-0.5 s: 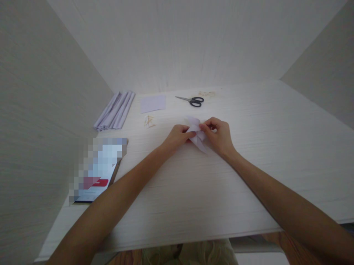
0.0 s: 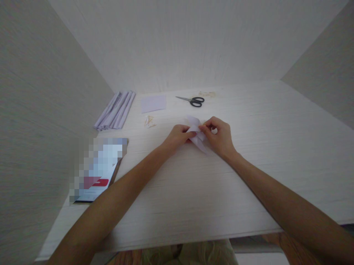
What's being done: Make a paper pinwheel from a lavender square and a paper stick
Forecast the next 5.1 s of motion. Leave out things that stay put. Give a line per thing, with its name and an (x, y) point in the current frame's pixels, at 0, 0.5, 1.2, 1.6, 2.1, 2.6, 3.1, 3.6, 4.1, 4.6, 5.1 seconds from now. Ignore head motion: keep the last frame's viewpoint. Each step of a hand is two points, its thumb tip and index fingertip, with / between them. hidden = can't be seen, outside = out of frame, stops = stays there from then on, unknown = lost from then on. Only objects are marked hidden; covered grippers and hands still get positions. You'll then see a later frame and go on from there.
right hand: (201, 126)/(203, 131) (202, 124)/(204, 130) (202, 125)/(203, 130) (202, 125)/(204, 130) (202, 125)/(203, 130) (200, 126)/(202, 132) (199, 126)/(194, 128) (201, 126)/(199, 127) (200, 126)/(196, 127) (200, 126)/(199, 128) (199, 127)/(199, 129)

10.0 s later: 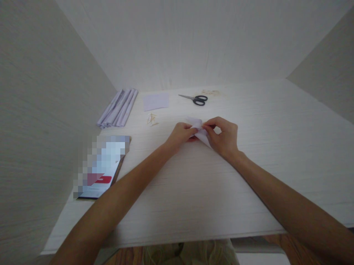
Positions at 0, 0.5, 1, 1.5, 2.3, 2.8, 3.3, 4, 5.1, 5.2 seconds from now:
lavender paper pinwheel: (200, 130) (201, 133) (199, 130) (199, 130) (206, 121) (207, 122) (208, 121) (209, 120) stops
left hand: (198, 130)/(200, 133) (198, 132)/(200, 134) (197, 131)/(197, 138) (196, 131)/(199, 135) (199, 132)/(204, 120) (197, 132)/(205, 120) (198, 132)/(207, 118) (199, 133)/(209, 119) stops

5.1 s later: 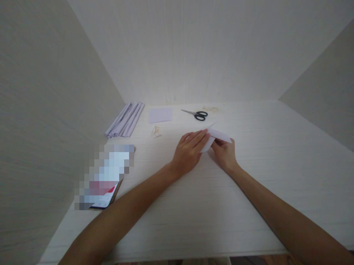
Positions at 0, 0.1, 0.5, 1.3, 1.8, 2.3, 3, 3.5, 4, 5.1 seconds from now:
right hand: (208, 139)/(203, 138) (208, 139)/(203, 140) (209, 139)/(206, 139) (208, 139)/(206, 144) (208, 139)/(204, 137) (209, 140)/(204, 134) (208, 139)/(203, 135) (208, 138)/(209, 143) stops

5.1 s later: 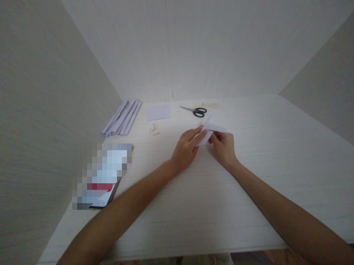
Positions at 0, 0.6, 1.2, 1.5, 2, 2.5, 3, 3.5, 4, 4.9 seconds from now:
lavender paper pinwheel: (209, 130) (211, 130) (203, 130) (202, 133) (200, 136) (201, 135) (202, 135) (200, 135) (200, 137) (194, 132)
left hand: (198, 142)/(209, 131) (198, 144)/(210, 133) (196, 135)/(199, 131) (200, 136)/(204, 137) (200, 139)/(201, 142) (200, 139)/(202, 142) (200, 138)/(202, 140) (200, 138)/(200, 141) (197, 140)/(197, 144) (195, 137)/(196, 136)
right hand: (208, 133)/(206, 138) (210, 133)/(207, 138) (209, 135)/(203, 133) (210, 135)/(206, 134) (204, 136)/(205, 135) (207, 135)/(207, 136) (211, 132)/(211, 134) (208, 135)/(208, 138) (206, 137)/(206, 140) (221, 127)/(223, 125)

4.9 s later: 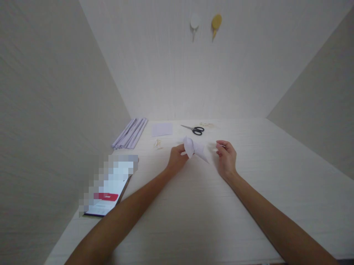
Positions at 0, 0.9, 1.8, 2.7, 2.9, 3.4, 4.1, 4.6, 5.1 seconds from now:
lavender paper pinwheel: (193, 148) (189, 143) hidden (201, 148) (201, 149) (201, 151) (201, 152) (200, 149) (199, 148)
right hand: (216, 145)/(218, 143) (212, 145)/(212, 145) (212, 146)/(210, 148) (203, 152)/(203, 152) (202, 153)/(202, 153) (202, 155)/(201, 154) stops

